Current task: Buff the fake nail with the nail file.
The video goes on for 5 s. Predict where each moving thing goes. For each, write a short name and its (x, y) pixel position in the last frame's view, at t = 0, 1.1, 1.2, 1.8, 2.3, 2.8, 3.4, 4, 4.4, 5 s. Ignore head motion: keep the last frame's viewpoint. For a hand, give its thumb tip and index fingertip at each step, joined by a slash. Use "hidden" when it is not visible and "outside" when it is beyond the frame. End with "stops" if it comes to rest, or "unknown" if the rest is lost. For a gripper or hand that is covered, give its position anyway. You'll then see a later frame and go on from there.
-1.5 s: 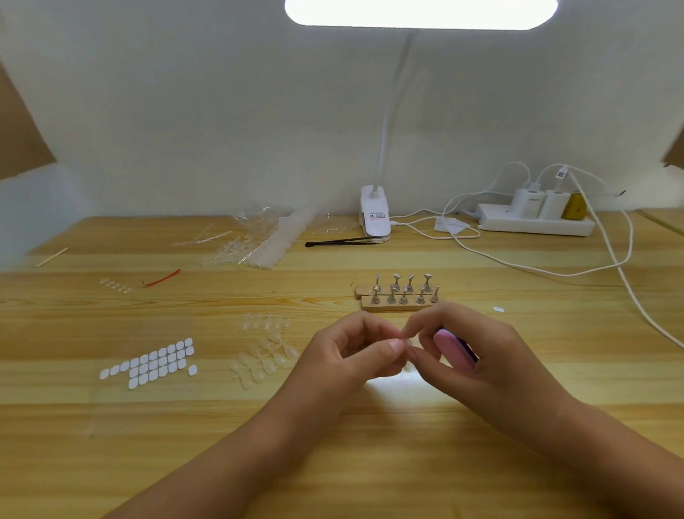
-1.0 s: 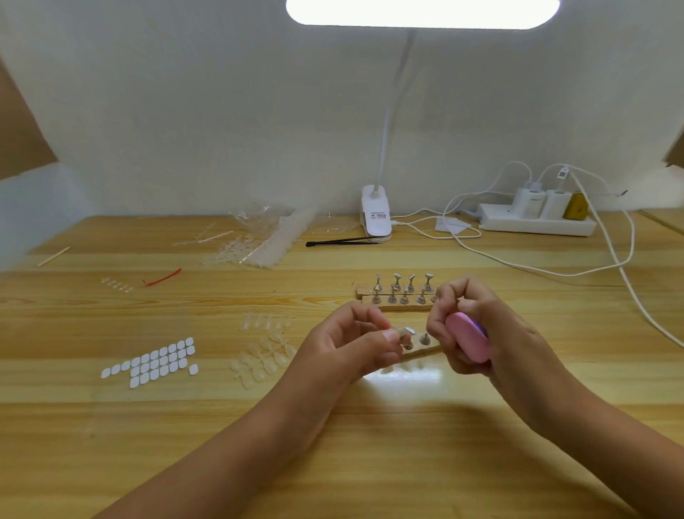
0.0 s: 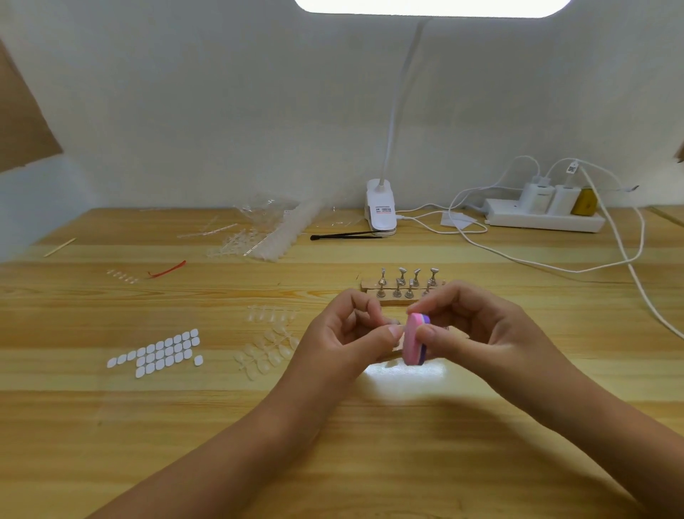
pink and purple nail buffer: (416, 338) (410, 335) (419, 320) (418, 322) (417, 321) (402, 340) (452, 283) (442, 296) stops
metal stand with fake nail: (395, 325) (391, 320) (392, 319) hidden hidden (393, 320) (391, 312) (381, 347) (380, 343) (376, 343)
left hand: (398, 333)/(383, 329) (393, 321)/(400, 302) (394, 321)/(401, 302) (410, 324)/(413, 314) (397, 322)/(406, 308) (391, 319)/(399, 306) (391, 313)/(401, 293) (382, 335)/(383, 342) (385, 321)/(385, 329) (392, 314)/(384, 315)
right hand: (420, 336)/(409, 317) (423, 335)/(410, 317) (435, 322)/(421, 303) (434, 319)/(417, 300) (430, 319)/(418, 306) (402, 337)/(412, 321) (472, 277)/(461, 267) (460, 291)/(445, 278) stops

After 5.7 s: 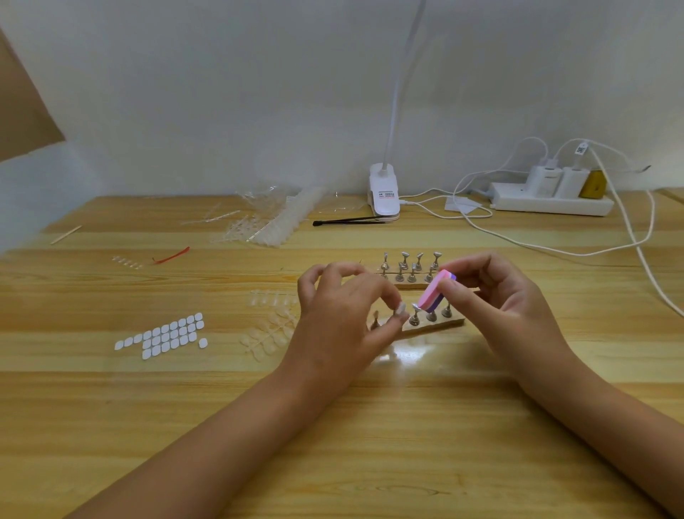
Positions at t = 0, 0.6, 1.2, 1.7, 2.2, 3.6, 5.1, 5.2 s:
pink and purple nail buffer: (434, 291) (431, 298) (429, 299) (431, 313) (435, 298) (431, 323) (444, 300) (447, 304)
metal stand with fake nail: (399, 312) (404, 299) (410, 313) (410, 312) (419, 323) (414, 315) (424, 319) (413, 306)
left hand: (408, 313)/(397, 305) (406, 311)/(407, 301) (404, 317)/(409, 308) (404, 315)/(402, 308) (412, 321)/(407, 319) (415, 323)/(411, 323) (423, 327)/(424, 315) (415, 319)/(415, 303)
right hand: (447, 285)/(441, 272) (445, 285)/(429, 279) (445, 289)/(425, 280) (434, 295)/(419, 293) (443, 280)/(441, 284) (423, 305)/(423, 304) (441, 280)/(432, 289) (447, 284)/(433, 287)

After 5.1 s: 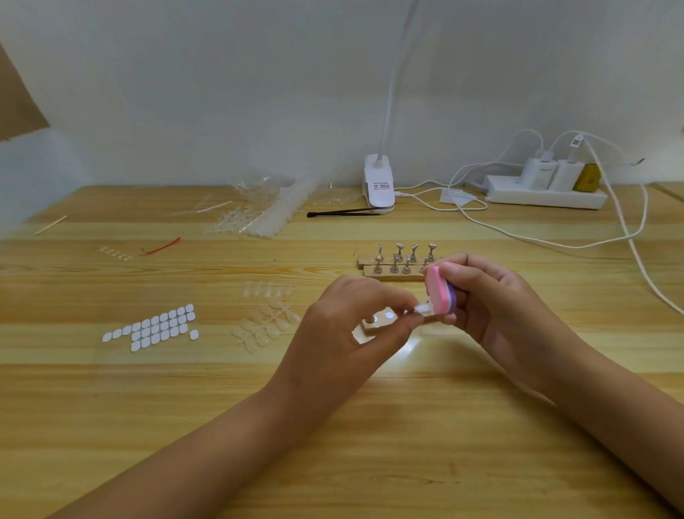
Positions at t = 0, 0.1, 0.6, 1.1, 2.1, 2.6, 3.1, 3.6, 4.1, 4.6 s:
pink and purple nail buffer: (439, 290) (442, 294) (421, 292) (416, 303) (422, 302) (424, 298) (420, 297) (413, 298) (415, 296) (435, 273)
metal stand with fake nail: (419, 309) (408, 297) (400, 289) (400, 289) (407, 293) (406, 297) (404, 299) (395, 290) (395, 289) (394, 294)
left hand: (418, 317)/(419, 305) (409, 310)/(410, 293) (404, 299)/(401, 288) (401, 299)/(404, 288) (402, 303)/(409, 292) (397, 301)/(406, 286) (404, 304)/(409, 299) (400, 297)/(397, 293) (398, 293)/(390, 293) (400, 299)/(395, 296)
right hand: (436, 270)/(427, 279) (442, 274)/(428, 277) (440, 279)/(429, 273) (425, 280)/(426, 285) (429, 285)/(431, 289) (435, 284)/(435, 282) (431, 281)/(433, 281) (428, 283)/(430, 282) (433, 282)/(433, 283) (456, 258)/(456, 257)

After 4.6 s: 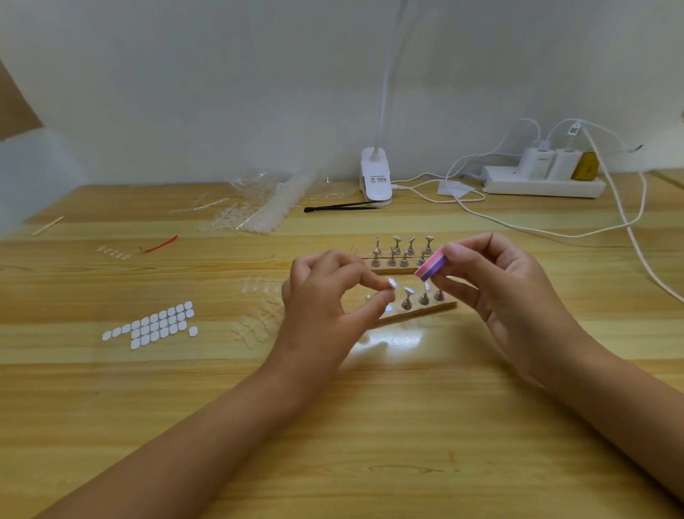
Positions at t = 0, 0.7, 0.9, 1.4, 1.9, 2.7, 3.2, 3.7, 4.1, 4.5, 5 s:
pink and purple nail buffer: (432, 264) (436, 261) (435, 263) (443, 253) (443, 249) (408, 295) (409, 295) (407, 306) (400, 309) (400, 301) (395, 309)
metal stand with fake nail: (391, 287) (389, 304) (389, 304) hidden hidden hidden hidden hidden hidden hidden hidden
metal stand with fake nail: (407, 300) (407, 300) (408, 297) (415, 298) (392, 293) (388, 299) (389, 300) (388, 300) (388, 299) (386, 291) (380, 290)
left hand: (397, 291)/(392, 288) (413, 315)/(398, 265) (414, 301)/(403, 287) (417, 303)/(405, 302) (406, 307)/(401, 297) (385, 302)/(391, 303) (390, 305)/(394, 305) (389, 304)/(393, 301) (390, 294)/(392, 303) (384, 302)/(395, 283) (381, 302)/(392, 276)
right hand: (452, 249)/(452, 248) (455, 246)/(453, 244) (455, 248)/(452, 246) (458, 238)/(464, 239) (463, 234)/(441, 231) (424, 279)/(412, 275) (421, 280)/(413, 279) (422, 288)/(409, 286) (415, 293)/(404, 287) (417, 288)/(403, 274) (406, 300)/(399, 283)

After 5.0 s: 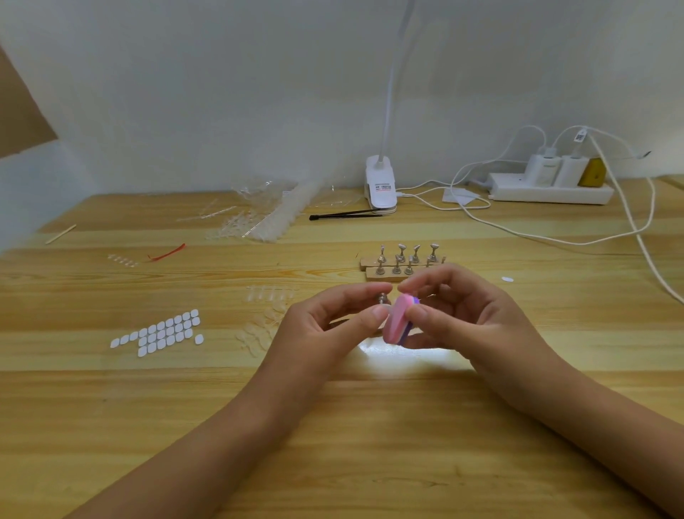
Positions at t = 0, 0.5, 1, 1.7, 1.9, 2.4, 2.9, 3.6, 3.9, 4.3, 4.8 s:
pink and purple nail buffer: (400, 319) (405, 312) (402, 311) (407, 306) (396, 324) (396, 315) (390, 323) (388, 323) (394, 326) (402, 326) (402, 319)
left hand: (385, 312)/(396, 286) (387, 313)/(397, 288) (381, 312)/(390, 295) (384, 314)/(395, 297) (380, 310)/(394, 296) (384, 310)/(390, 298) (381, 307)/(388, 297) (382, 305)/(387, 294) (387, 314)/(393, 299) stops
right hand: (410, 310)/(403, 293) (421, 299)/(412, 294) (416, 299)/(409, 294) (424, 296)/(414, 290) (409, 307)/(401, 304) (413, 309)/(411, 298) (407, 315)/(405, 308) (404, 313)/(397, 302) (407, 314)/(390, 301) (416, 315)/(397, 302) (417, 312)/(399, 296)

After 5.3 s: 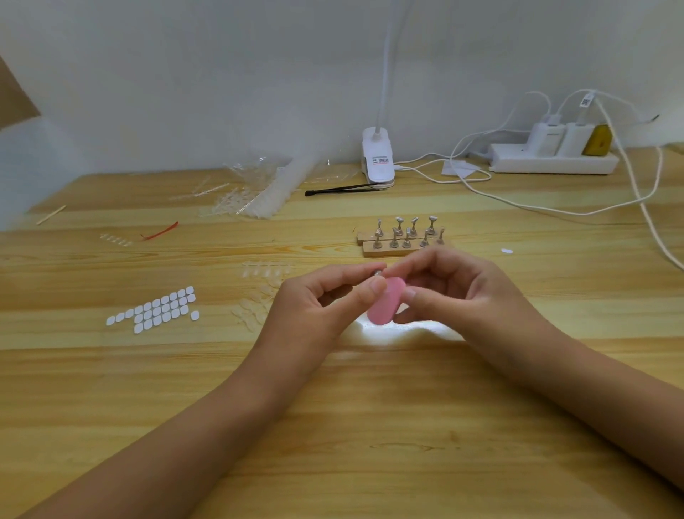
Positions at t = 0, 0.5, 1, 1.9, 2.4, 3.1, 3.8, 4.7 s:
pink and purple nail buffer: (386, 301) (403, 273) (402, 269) (391, 280) (382, 300) (401, 271) (401, 271) (481, 221)
metal stand with fake nail: (379, 274) (377, 271) hidden hidden hidden hidden hidden (376, 234)
left hand: (379, 285)/(387, 265) (379, 276)/(388, 263) (372, 274)/(383, 261) (374, 270)/(383, 257) (373, 273)/(384, 260) (376, 273)/(386, 260) (376, 279)/(388, 263) (372, 241)/(370, 241)
right hand: (400, 291)/(386, 277) (417, 267)/(407, 258) (422, 258)/(413, 253) (410, 268)/(396, 263) (395, 283)/(386, 280) (415, 262)/(403, 257) (417, 262)/(406, 253) (492, 205)/(474, 198)

